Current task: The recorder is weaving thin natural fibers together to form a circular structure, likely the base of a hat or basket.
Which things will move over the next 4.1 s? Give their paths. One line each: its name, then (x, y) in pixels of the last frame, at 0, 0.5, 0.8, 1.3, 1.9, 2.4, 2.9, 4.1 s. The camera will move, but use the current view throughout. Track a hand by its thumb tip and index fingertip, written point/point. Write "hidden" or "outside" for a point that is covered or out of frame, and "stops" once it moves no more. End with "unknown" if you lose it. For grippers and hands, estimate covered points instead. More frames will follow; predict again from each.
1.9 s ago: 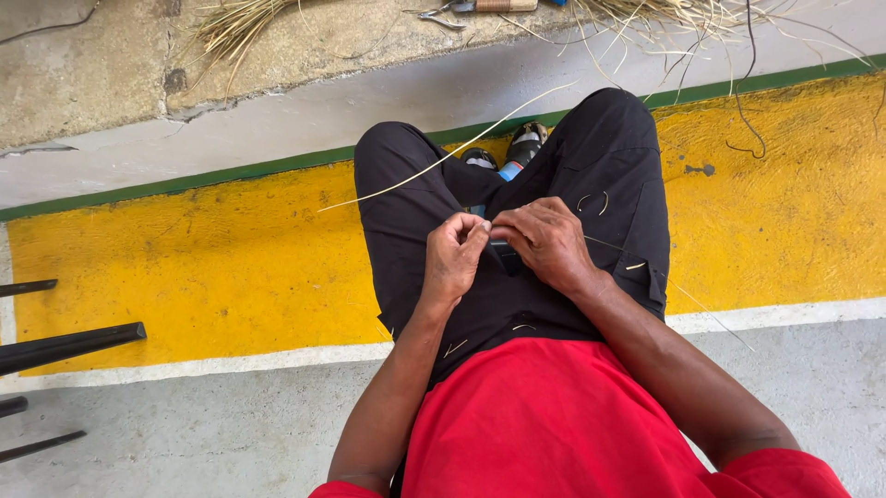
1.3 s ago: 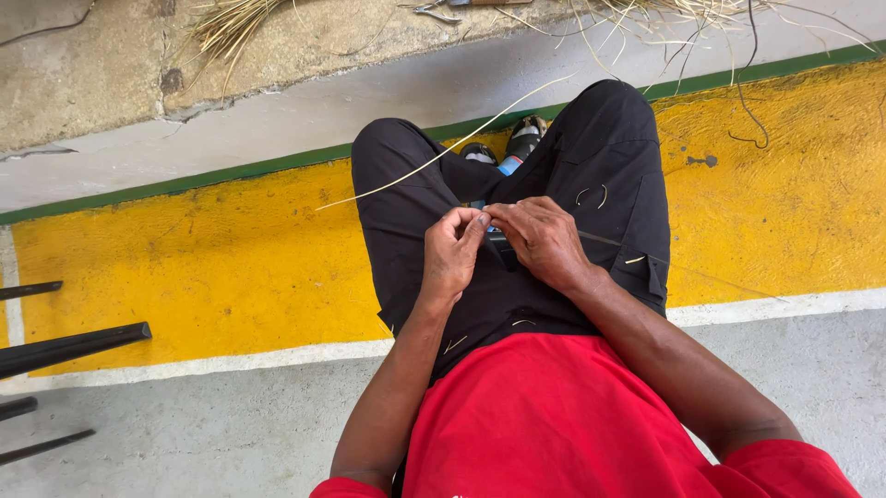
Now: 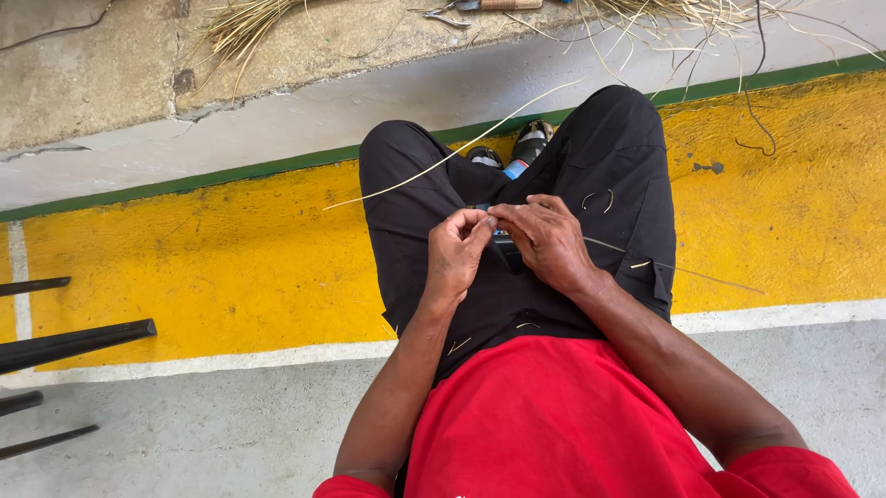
left hand: (494, 219)/(495, 219) (496, 219)/(496, 226) (494, 222)/(494, 226) (499, 220)/(500, 226) (494, 219)/(496, 221) (493, 219)/(497, 223) (499, 236)/(497, 239) (483, 223)/(489, 225)
right hand: (498, 227)/(496, 211) (499, 230)/(500, 218) (497, 235)/(503, 221) (502, 230)/(499, 214) (499, 227)/(497, 211) (504, 230)/(499, 214) (514, 181)/(504, 178) (502, 233)/(496, 218)

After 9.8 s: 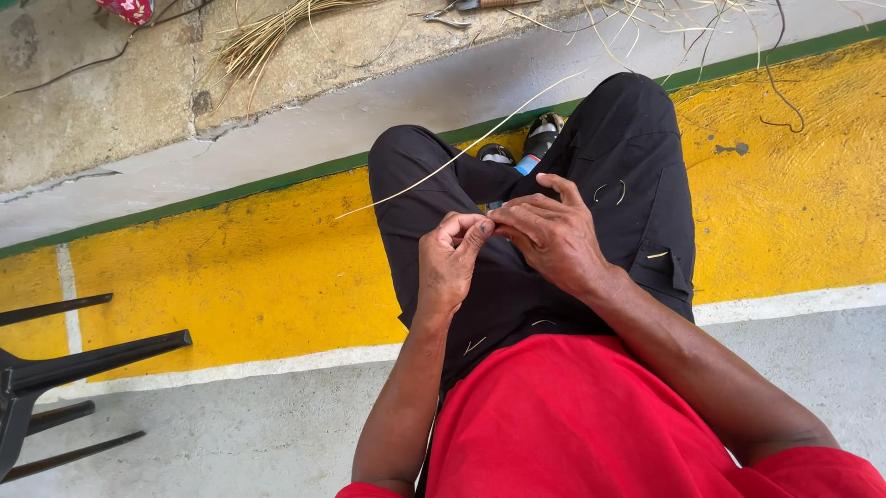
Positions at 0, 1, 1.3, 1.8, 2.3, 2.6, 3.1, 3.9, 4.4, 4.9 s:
left hand: (489, 221)/(494, 223) (484, 223)/(485, 228) (483, 223)/(487, 221) (487, 225)/(491, 225) (485, 222)/(482, 218) (486, 222)/(480, 210) (483, 228)/(475, 221) (464, 219)/(474, 209) (487, 229)/(484, 217) (479, 224)/(476, 219)
right hand: (495, 233)/(495, 215) (491, 236)/(499, 220) (495, 230)/(480, 209) (494, 232)/(490, 211) (496, 220)/(493, 213) (502, 225)/(503, 216) (492, 221)/(492, 207) (497, 212)/(497, 215) (501, 230)/(499, 216) (494, 217)/(494, 216)

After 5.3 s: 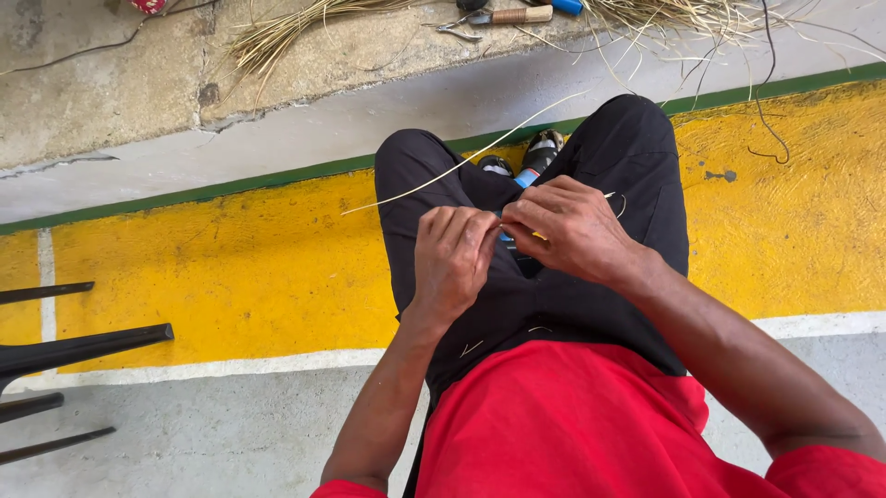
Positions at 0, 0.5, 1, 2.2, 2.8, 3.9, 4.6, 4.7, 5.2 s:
small woven fiber ring: (500, 224) (498, 226) (494, 217) (499, 220) (501, 215) (498, 216) (503, 230) (498, 234) (477, 211)
left hand: (502, 230)/(495, 218) (491, 228)/(487, 218) (486, 220)/(481, 208) (491, 221)/(484, 209) (476, 217)/(486, 209) (494, 220)/(491, 220) (495, 231)/(488, 217) (496, 240)/(490, 227) (466, 219)/(467, 217)
right hand: (508, 231)/(510, 215) (504, 234)/(505, 218) (507, 225)/(507, 211) (505, 229)/(508, 215) (513, 210)/(510, 216) (509, 224)/(507, 217) (508, 234)/(510, 223) (505, 240)/(507, 228) (490, 210)/(488, 212)

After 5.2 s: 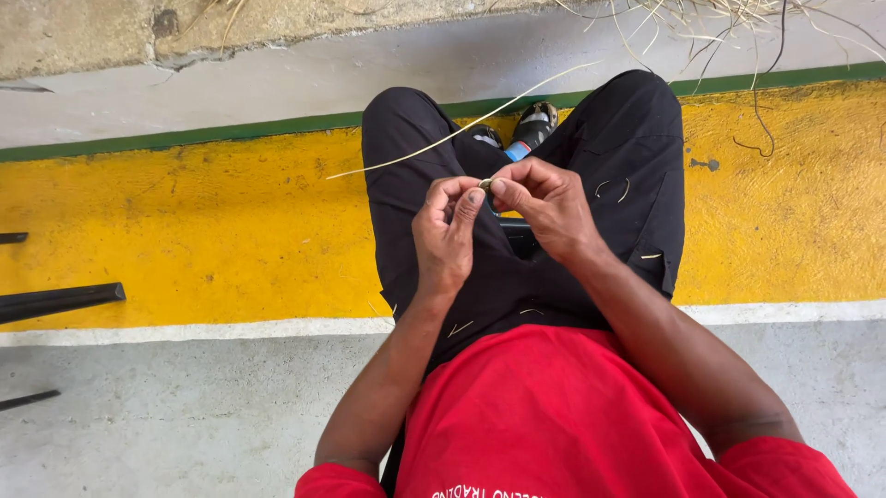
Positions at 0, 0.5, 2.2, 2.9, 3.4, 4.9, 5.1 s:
small woven fiber ring: (486, 184) (482, 189) (450, 172) (473, 192) (478, 197) (458, 202) (457, 202)
blue-handled awl: hidden hidden hidden (504, 211) (517, 236) (505, 243) (501, 249)
left hand: (475, 191)/(474, 189) (481, 197)/(477, 190) (447, 178)/(451, 177) (470, 198)/(469, 191) (476, 205)/(474, 198) (461, 204)/(454, 198) (443, 200)/(438, 193)

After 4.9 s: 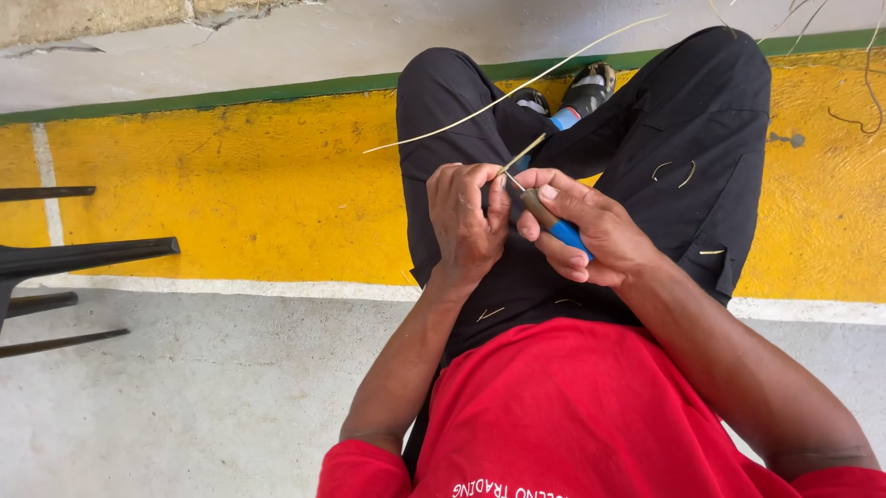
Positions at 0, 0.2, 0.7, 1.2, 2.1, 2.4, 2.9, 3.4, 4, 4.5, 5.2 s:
small woven fiber ring: (498, 173) (497, 172) (422, 144) (466, 100) (541, 105) (548, 116) (547, 124) (546, 124) (544, 133) (543, 110) (507, 97)
long pale fiber strand: (509, 94) (509, 94) (492, 82) (540, 156) (534, 194) (541, 211) (543, 218) (541, 213) (535, 204) (546, 117) (532, 147)
blue-handled awl: (550, 221) (545, 228) (611, 274) (623, 277) stops
wooden-handled knife: hidden hidden hidden outside (600, 53) (573, 82) (581, 79) (572, 92) (584, 80) (570, 67) outside
left hand: (503, 175)/(494, 169) (482, 170)/(477, 163) (425, 148)/(422, 146) (459, 101)/(465, 100) (540, 104)/(539, 102) (547, 111)/(550, 117) (545, 119)/(552, 127) (548, 124)/(554, 127) (545, 133)/(550, 131) (528, 124)/(542, 103) (504, 102)/(507, 90)
right hand: (549, 187)/(519, 184) (545, 196)/(514, 186) (608, 281)/(621, 262) outside (608, 44)/(589, 56) (572, 90)/(558, 65) (581, 89)/(570, 70) (576, 99)/(565, 82) (589, 84)/(579, 65) (573, 71)/(563, 56) outside

